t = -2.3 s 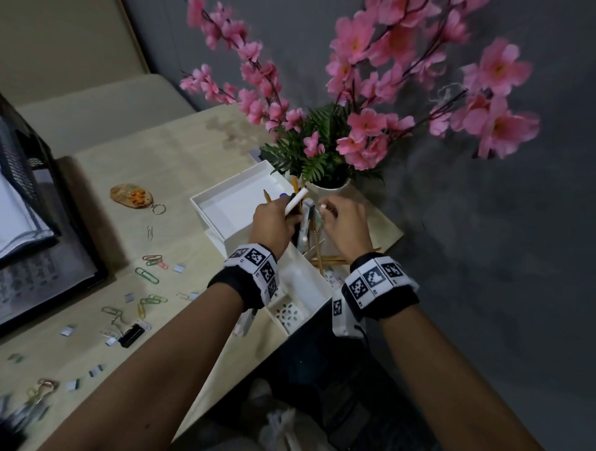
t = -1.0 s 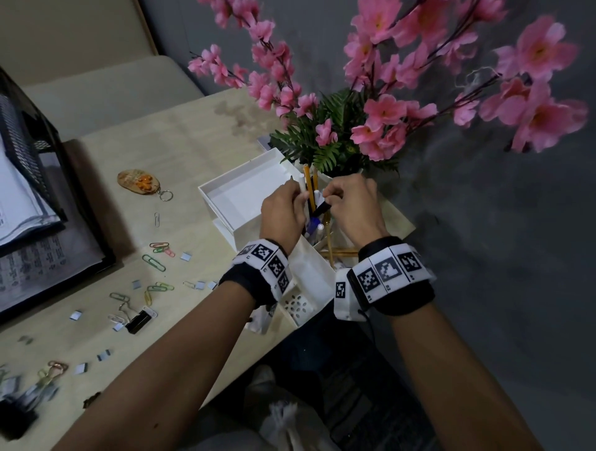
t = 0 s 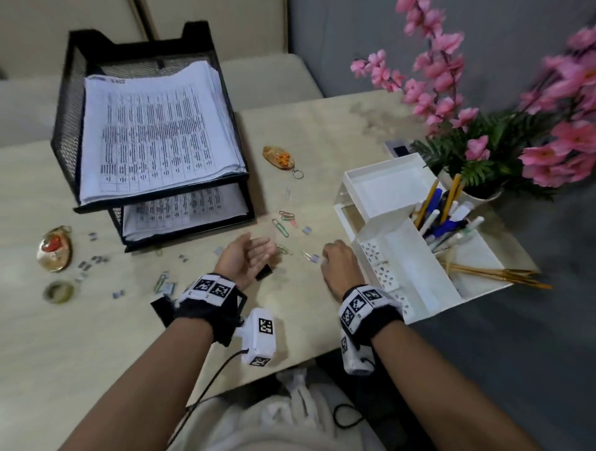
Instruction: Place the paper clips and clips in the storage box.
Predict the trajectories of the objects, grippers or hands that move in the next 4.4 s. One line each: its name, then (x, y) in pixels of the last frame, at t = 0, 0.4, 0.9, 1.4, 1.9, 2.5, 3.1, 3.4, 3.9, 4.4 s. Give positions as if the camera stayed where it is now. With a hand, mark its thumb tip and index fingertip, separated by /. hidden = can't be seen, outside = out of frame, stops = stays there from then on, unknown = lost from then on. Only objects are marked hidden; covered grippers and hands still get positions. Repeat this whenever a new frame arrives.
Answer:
bunch of silver staple strips: hidden hidden (263, 274) (240, 259) (230, 265) (175, 278) (185, 286) (168, 283) (139, 279) (139, 289)
left hand: (250, 233)/(268, 241) (268, 244)/(286, 253) (263, 252)/(282, 258) (240, 244)/(252, 246) (230, 248)/(238, 250) (177, 261)/(174, 265) (187, 262)/(197, 267) (167, 263)/(152, 273) (141, 259)/(140, 266) (143, 268)/(144, 273)
right hand: (332, 260)/(327, 260) (302, 238)/(296, 233) (313, 253)/(303, 250) (312, 228)/(304, 225) (257, 232)/(250, 230) (229, 290)/(226, 302) (172, 271)/(169, 265) (217, 293)/(212, 289) (218, 250)/(216, 249) (156, 253)/(153, 252)

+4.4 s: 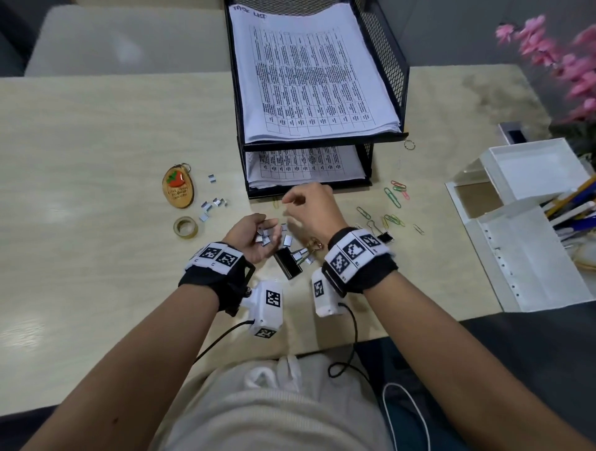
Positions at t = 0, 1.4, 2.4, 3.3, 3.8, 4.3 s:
bunch of silver staple strips: (264, 236) (247, 239) (257, 245) (260, 250) (263, 255) (236, 239)
large black binder clip: (288, 263) (288, 263) (288, 263) (288, 263) (293, 277) (272, 258)
left hand: (265, 216)/(275, 222) (250, 219)/(246, 227) (260, 224)/(269, 231) (264, 233)/(266, 241) (269, 236)/(266, 246) (239, 217)/(238, 229)
right hand: (289, 204)/(283, 202) (285, 234)/(288, 233) (262, 234)/(260, 225) (315, 252)/(312, 251) (298, 269)/(303, 265) (280, 264)/(278, 256)

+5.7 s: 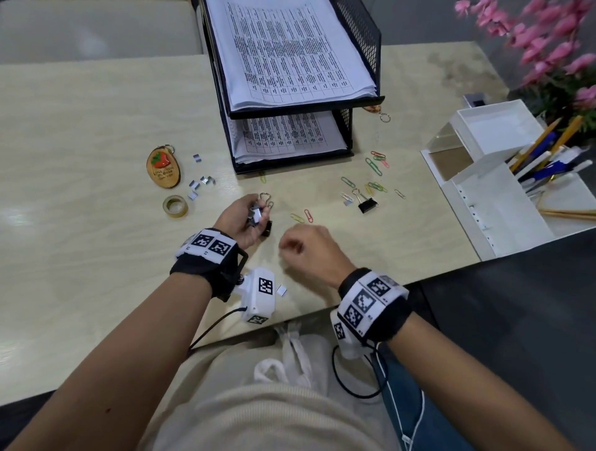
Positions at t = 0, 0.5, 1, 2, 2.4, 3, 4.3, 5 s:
bunch of silver staple strips: (254, 216) (261, 212) (290, 215) (158, 224) (163, 224) (146, 209) (145, 204) (147, 202)
left hand: (257, 196)/(259, 205) (264, 192)/(265, 202) (288, 199)/(295, 206) (167, 203)/(166, 204) (171, 204)/(175, 198) (148, 194)/(146, 197) (144, 188)/(145, 189) (148, 186)/(147, 187)
right hand: (284, 248)/(280, 249) (323, 230)/(317, 229) (356, 203)/(349, 208) (240, 213)/(234, 219) (158, 209)/(150, 205) (217, 178)/(208, 182) (192, 196)/(189, 198) (186, 151)/(174, 150)

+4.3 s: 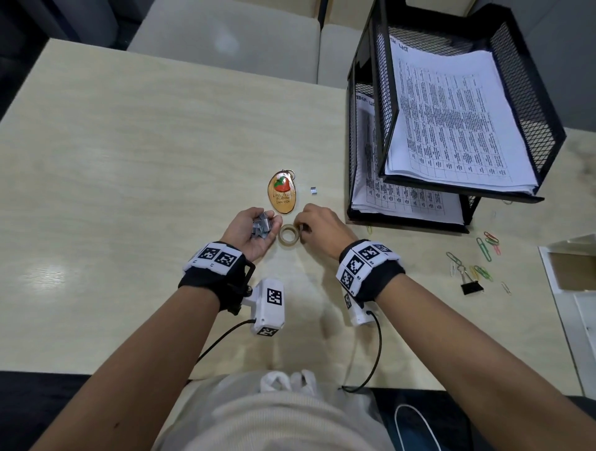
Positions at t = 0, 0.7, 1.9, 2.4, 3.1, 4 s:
bunch of silver staple strips: (262, 225) (264, 225) (497, 301) (413, 285) (401, 267) (430, 275)
left hand: (264, 209)/(268, 213) (267, 207)/(272, 212) (522, 296)/(537, 308) (433, 279)/(444, 288) (418, 258)/(429, 266) (452, 266)/(466, 274)
right hand: (303, 229)/(297, 228) (312, 187)/(300, 181) (582, 358)/(564, 348) (503, 301)/(484, 284) (487, 265)/(468, 258) (505, 275)/(496, 272)

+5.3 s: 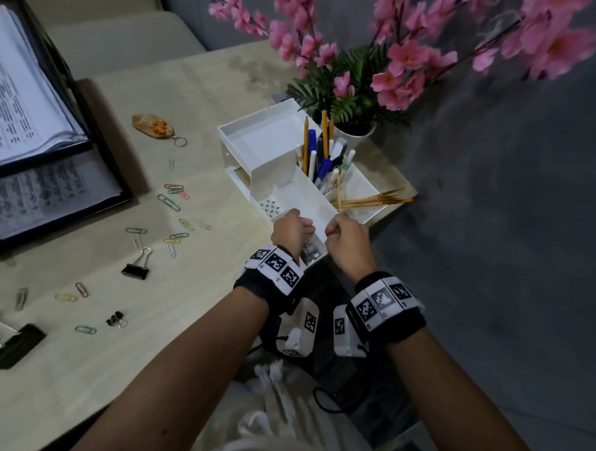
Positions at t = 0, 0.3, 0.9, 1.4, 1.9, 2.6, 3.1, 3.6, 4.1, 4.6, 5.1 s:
bunch of colored paper clips: hidden hidden hidden hidden (122, 249) (109, 258) (113, 259) (80, 267) (97, 259) (95, 256) (97, 251)
left hand: (298, 212)/(314, 224) (246, 213)/(258, 215) (118, 238)/(122, 234) (106, 240)/(110, 235) (130, 232)/(127, 235) (114, 242)/(119, 243) (119, 244)/(112, 249) (85, 250)/(75, 254) (96, 241)/(109, 238) (96, 242)/(93, 244) (98, 237)/(95, 238)
right hand: (337, 235)/(326, 232) (281, 215)/(273, 214) (211, 228)/(203, 230) (192, 222)/(192, 223) (152, 214)/(148, 216) (167, 228)/(167, 234) (168, 246)/(179, 244) (137, 226)/(134, 226) (97, 229)/(94, 231) (140, 241)/(143, 238) (172, 202)/(177, 201)

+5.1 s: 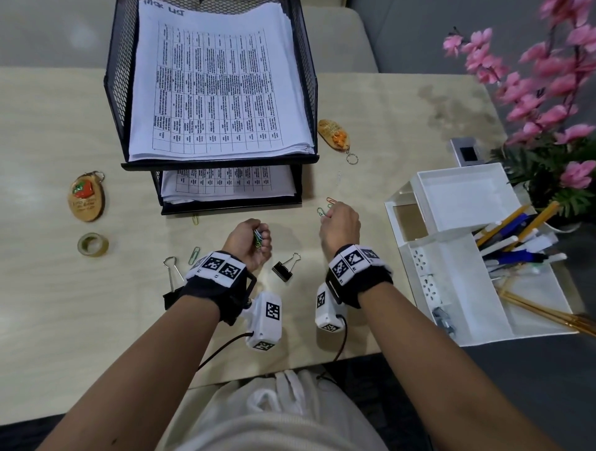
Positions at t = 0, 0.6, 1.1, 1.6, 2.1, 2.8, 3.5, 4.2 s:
bunch of colored paper clips: (258, 238) (282, 240) (275, 233) (279, 233) (288, 230) (252, 233) (142, 244) (117, 252)
large green paper clip: (324, 216) (283, 238) hidden hidden hidden hidden hidden hidden
left hand: (260, 224)/(264, 228) (284, 221)/(290, 228) (282, 221)/(282, 224) (286, 222)/(286, 226) (291, 212)/(310, 217) (254, 215)/(250, 222) (140, 225)/(134, 232) (120, 232)/(112, 238)
right hand: (327, 216)/(330, 215) (341, 203)/(332, 204) (343, 205)/(337, 204) (344, 216)/(343, 222) (309, 215)/(307, 212) (337, 184)/(342, 185) (220, 239)/(193, 220) (205, 239)/(210, 238)

